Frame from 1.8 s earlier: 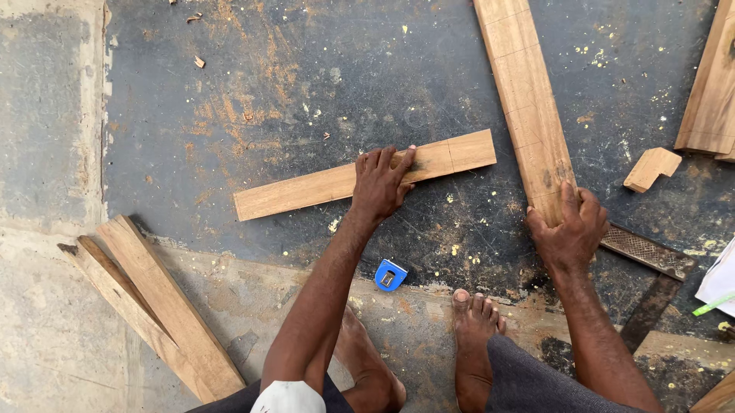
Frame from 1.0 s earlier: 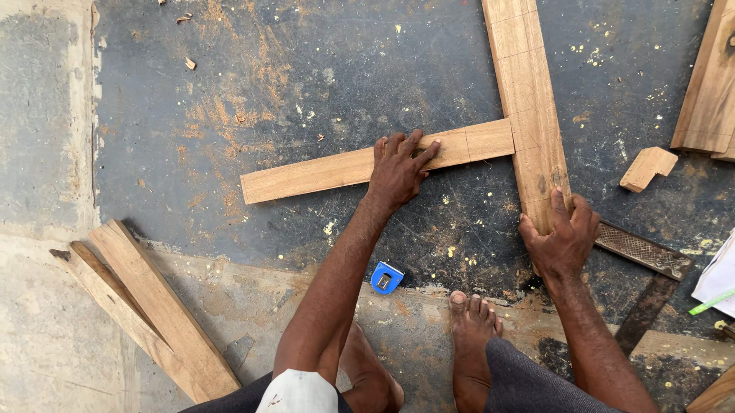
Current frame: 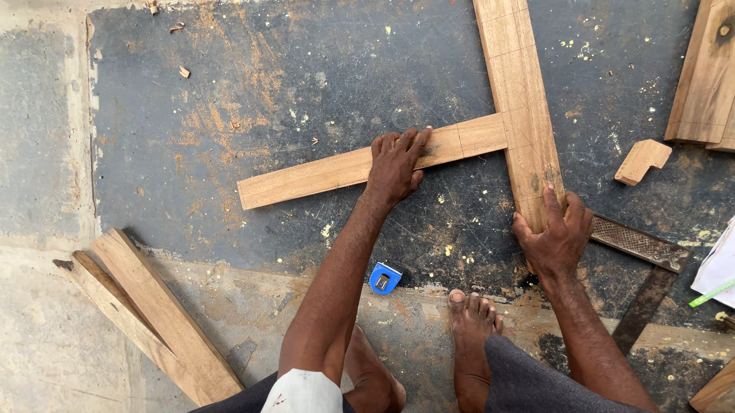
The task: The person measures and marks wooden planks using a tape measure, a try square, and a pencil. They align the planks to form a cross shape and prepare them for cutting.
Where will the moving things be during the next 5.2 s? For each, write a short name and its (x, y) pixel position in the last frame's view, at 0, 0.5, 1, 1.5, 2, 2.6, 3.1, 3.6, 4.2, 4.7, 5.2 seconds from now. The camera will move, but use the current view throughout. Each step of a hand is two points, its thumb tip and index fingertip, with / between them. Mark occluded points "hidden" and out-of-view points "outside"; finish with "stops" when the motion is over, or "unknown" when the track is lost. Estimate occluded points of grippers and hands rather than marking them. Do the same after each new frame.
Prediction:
tapered wooden plank with dark knot: (373, 162) (373, 162) (377, 161) (374, 169) (384, 194) (375, 159) stops
left hand: (419, 176)/(427, 130) (427, 176)/(416, 120) (364, 188)/(335, 133) (367, 168)/(368, 159) (395, 216)/(378, 172) (390, 182)/(377, 138) (390, 183)/(381, 141) (403, 179)/(398, 135) stops

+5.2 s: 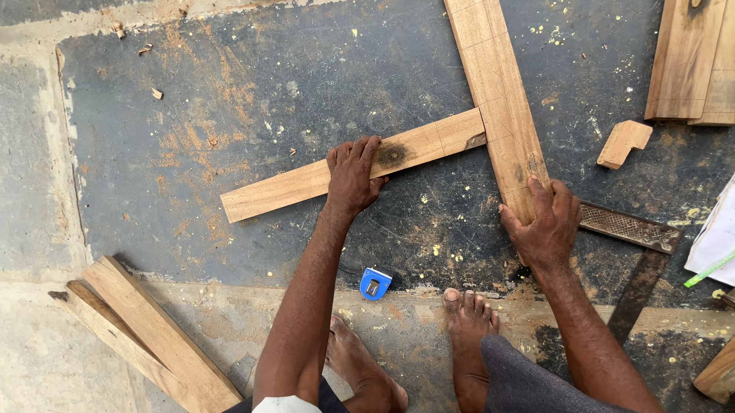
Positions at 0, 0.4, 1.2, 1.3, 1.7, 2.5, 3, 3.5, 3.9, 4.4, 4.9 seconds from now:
tapered wooden plank with dark knot: (354, 166) (354, 167) (321, 182) (326, 177) stops
wide wooden plank with pencil lines: (502, 101) (503, 120) stops
metal try square: (656, 252) (656, 252) (656, 252) (656, 252) (656, 252) (497, 176) (414, 132) stops
green pen: (711, 268) (711, 268) (714, 264) (711, 273) (699, 309) (530, 218) (453, 190) (456, 178) (458, 178) (451, 182) (477, 163)
left hand: (385, 181)/(378, 139) (384, 182)/(376, 139) (378, 190)/(370, 150) (402, 190)/(400, 161) (508, 242)/(520, 217) (447, 188)/(440, 137) (386, 140)/(376, 116) (386, 142)/(381, 121) (387, 141)/(384, 120) (387, 143)/(380, 123) (389, 143)/(380, 124)
right hand: (503, 212)/(533, 181) (617, 246)/(621, 242) (700, 260)/(727, 267) (683, 266)/(701, 273) (641, 285)/(649, 289) (500, 212)/(500, 215) (435, 193)/(442, 174) (441, 184)/(441, 161) (443, 185)/(444, 162) (436, 187)/(440, 162) (466, 176)/(479, 143)

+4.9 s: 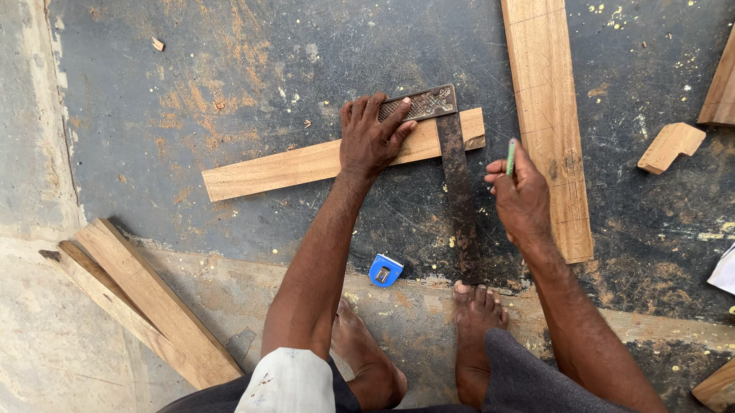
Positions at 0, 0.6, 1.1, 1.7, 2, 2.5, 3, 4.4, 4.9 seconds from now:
wide wooden plank with pencil lines: (547, 115) (547, 115) (547, 115) (547, 115) (547, 115) (547, 115) (540, 97) hidden hidden
metal try square: (447, 116) (448, 115) (449, 115) (448, 116) (639, 146) (655, 269) stops
green pen: (510, 158) (520, 117) (499, 127) (481, 209) (631, 263) (649, 324) (561, 197) hidden hidden
smooth wooden plank: (160, 301) (160, 301) (160, 301) (160, 301) (160, 301) (160, 301) (160, 301) (160, 301) (100, 307)
rough wooden plank with splintered end: (121, 310) (121, 310) (121, 310) (121, 310) (121, 310) (121, 310) (121, 310) (121, 310) (1, 398)
left hand: (414, 127)/(406, 104) (415, 126)/(407, 102) (416, 124)/(407, 101) (423, 126)/(402, 85) (380, 117)/(375, 78) (299, 211)/(299, 174) (321, 183)/(315, 139) (208, 291)/(152, 319) (186, 314)/(137, 323)
right hand: (495, 172)/(512, 136) (490, 116)/(492, 109) (479, 130)/(477, 117) (441, 220)/(485, 186) (599, 250)/(619, 234) (594, 302)/(648, 301) (515, 210)/(562, 175) unknown

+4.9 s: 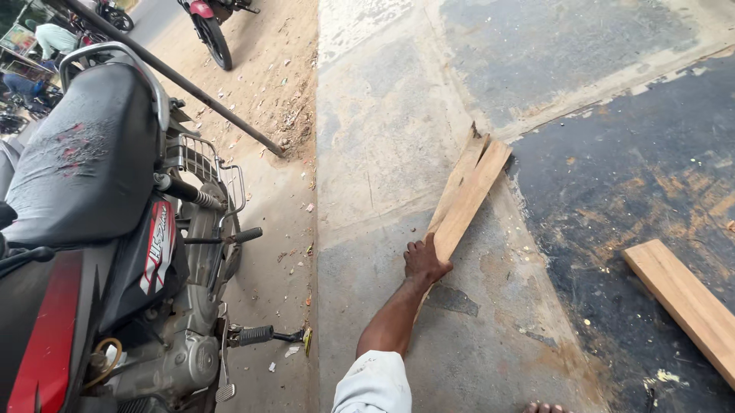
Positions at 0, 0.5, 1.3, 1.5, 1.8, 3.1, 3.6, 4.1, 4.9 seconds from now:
smooth wooden plank: (462, 212) (480, 223) outside outside stops
rough wooden plank with splintered end: (446, 204) (471, 247) (648, 260) (648, 260) (651, 262) hidden hidden (727, 335) (727, 335)
left hand: (449, 264)/(428, 229) (470, 270)/(454, 230) outside outside/(722, 359) (604, 323)/(579, 275) outside unknown

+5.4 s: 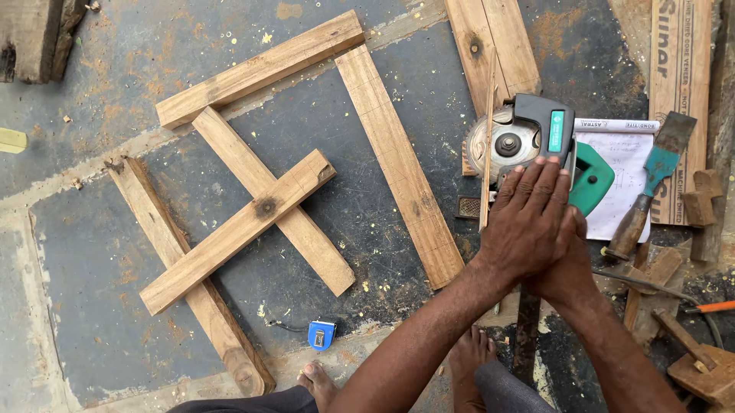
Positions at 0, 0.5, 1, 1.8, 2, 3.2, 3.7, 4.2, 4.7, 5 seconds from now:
green circular saw with wooden base: (534, 155) (538, 158) (537, 156) (473, 173) (470, 170) (487, 176) (495, 164) (454, 176) stops
left hand: (572, 215)/(563, 174) (572, 227)/(571, 190) (573, 227)/(570, 190) (559, 244)/(547, 196) (551, 235)/(528, 194) (557, 227)/(535, 191) (563, 218)/(536, 196) (535, 231)/(509, 198) (501, 226)/(474, 195) (506, 227)/(478, 198)
right hand: (514, 255)/(532, 216) (602, 167)/(587, 162) (599, 164)/(587, 154) outside outside (678, 380)/(694, 373) (643, 370)/(649, 363) outside outside outside

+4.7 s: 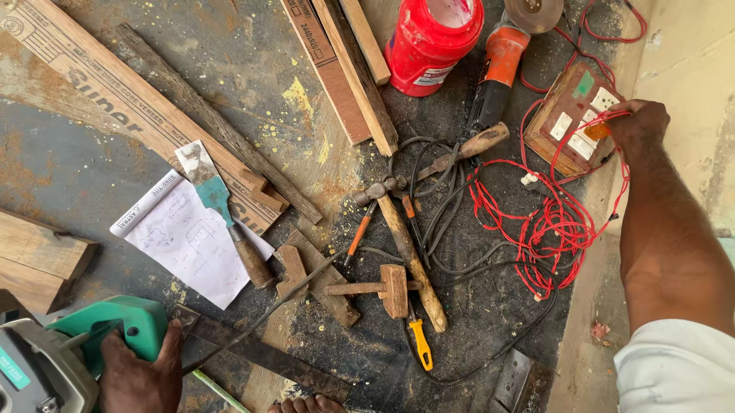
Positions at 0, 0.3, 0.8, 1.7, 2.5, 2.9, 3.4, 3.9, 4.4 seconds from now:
right hand: (599, 113)/(604, 108) (595, 113)/(602, 106) (597, 115)/(602, 105) (596, 108)/(604, 95) (595, 114)/(606, 110) (592, 109)/(604, 107) (586, 110)/(600, 105) (369, 315)/(377, 302) outside/(287, 395)

